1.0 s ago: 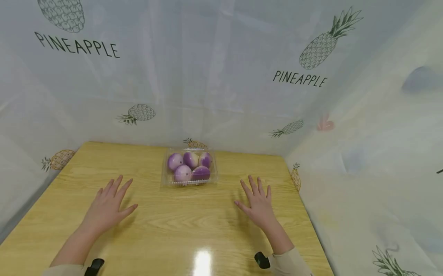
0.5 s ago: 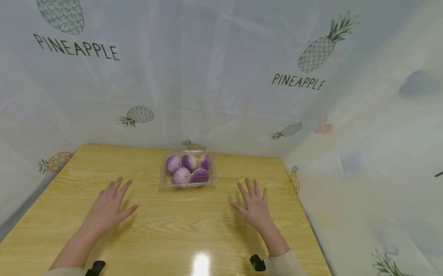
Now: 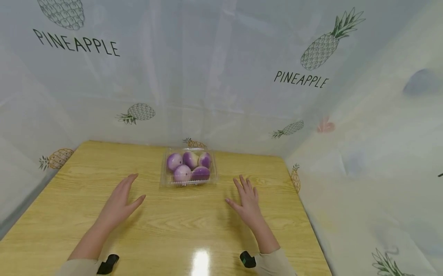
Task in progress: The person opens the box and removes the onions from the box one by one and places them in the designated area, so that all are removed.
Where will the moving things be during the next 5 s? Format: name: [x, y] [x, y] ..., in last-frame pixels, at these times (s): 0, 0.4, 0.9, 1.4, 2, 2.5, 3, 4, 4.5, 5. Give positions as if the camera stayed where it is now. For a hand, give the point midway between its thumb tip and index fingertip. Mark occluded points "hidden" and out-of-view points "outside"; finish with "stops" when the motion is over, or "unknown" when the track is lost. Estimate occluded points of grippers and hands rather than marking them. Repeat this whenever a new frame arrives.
clear plastic clamshell box: [189, 168] [189, 168] [189, 168] [189, 168] [191, 170] [192, 173] [191, 176] stops
purple onion: [182, 174] [182, 174] [182, 174] [182, 174] [186, 176] [188, 180] [190, 185] [190, 189] stops
left hand: [138, 187] [147, 186] [154, 182] [159, 182] [165, 190] [170, 198] [172, 206] [174, 211] stops
right hand: [231, 191] [218, 191] [204, 190] [194, 190] [189, 192] [186, 197] [182, 205] [180, 212] stops

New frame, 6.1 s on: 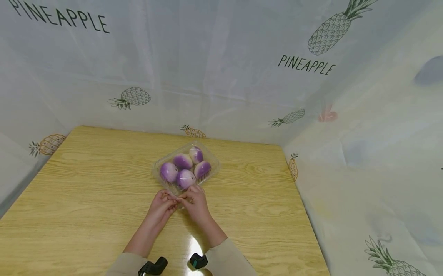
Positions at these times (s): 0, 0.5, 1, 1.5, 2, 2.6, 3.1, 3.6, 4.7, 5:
clear plastic clamshell box: [186, 169] [186, 169] [186, 169] [182, 170] [183, 173] [185, 174] [186, 175] [186, 175] [188, 177] [189, 178]
cream and purple onion: [202, 170] [203, 170] [202, 171] [197, 175] [198, 178] [200, 180] [200, 179] [201, 179] hidden hidden
purple onion: [186, 179] [185, 180] [183, 179] [178, 180] [178, 182] [180, 184] [180, 184] [180, 185] [182, 186] [182, 188]
left hand: [172, 201] [171, 199] [167, 197] [155, 194] [154, 193] [156, 194] [156, 193] [157, 194] stops
right hand: [176, 202] [174, 201] [177, 199] [182, 197] [183, 196] [185, 197] [185, 197] [185, 191] [187, 181] [189, 173]

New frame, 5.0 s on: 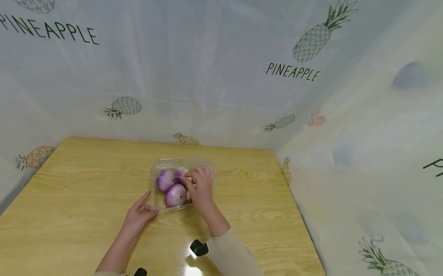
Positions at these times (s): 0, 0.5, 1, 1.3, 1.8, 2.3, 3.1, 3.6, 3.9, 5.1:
clear plastic clamshell box: [182, 185] [182, 187] [176, 188] [169, 187] [158, 187] [150, 186] stops
cream and purple onion: hidden [194, 198] [188, 199] [183, 199] [169, 201] [159, 200] stops
purple onion: [176, 195] [175, 198] [167, 199] [161, 199] [146, 199] [137, 198] stops
left hand: [153, 204] [152, 207] [144, 208] [138, 208] [121, 208] [109, 206] [110, 206] [108, 206] [109, 206] [110, 203]
right hand: [182, 180] [182, 169] [175, 165] [177, 163] [181, 157] [181, 151] [180, 141] [178, 139] [178, 139] [166, 166]

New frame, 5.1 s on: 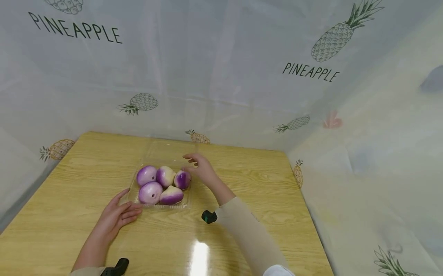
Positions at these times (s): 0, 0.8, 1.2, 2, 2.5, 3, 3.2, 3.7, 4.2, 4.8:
cream and purple onion: [172, 195] [172, 195] [175, 194] [174, 194] [174, 193] [175, 192] [175, 189] [188, 177] [203, 169] [208, 166]
right hand: [180, 163] [177, 188] [175, 192] [170, 193] [170, 195] [171, 194] [171, 192] [186, 177] [202, 169] [207, 166]

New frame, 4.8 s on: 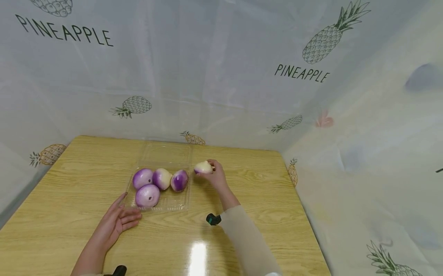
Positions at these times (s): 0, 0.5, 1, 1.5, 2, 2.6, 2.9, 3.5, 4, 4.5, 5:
right hand: [202, 168] [202, 168] [203, 170] [203, 172] [203, 164] [186, 170] [176, 177] [155, 190] [144, 195] stops

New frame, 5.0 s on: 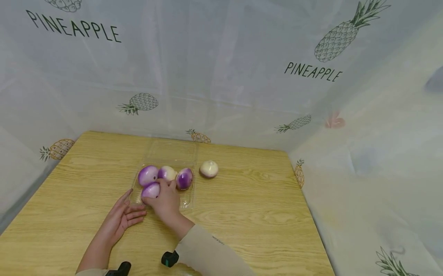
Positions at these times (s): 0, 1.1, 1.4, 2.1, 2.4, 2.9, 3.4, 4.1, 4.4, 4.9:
purple onion: [152, 192] [159, 187] [168, 181] [198, 173] [207, 171] [220, 171] [227, 172] stops
right hand: [147, 192] [155, 188] [166, 181] [196, 171] [207, 168] [221, 167] [227, 170] stops

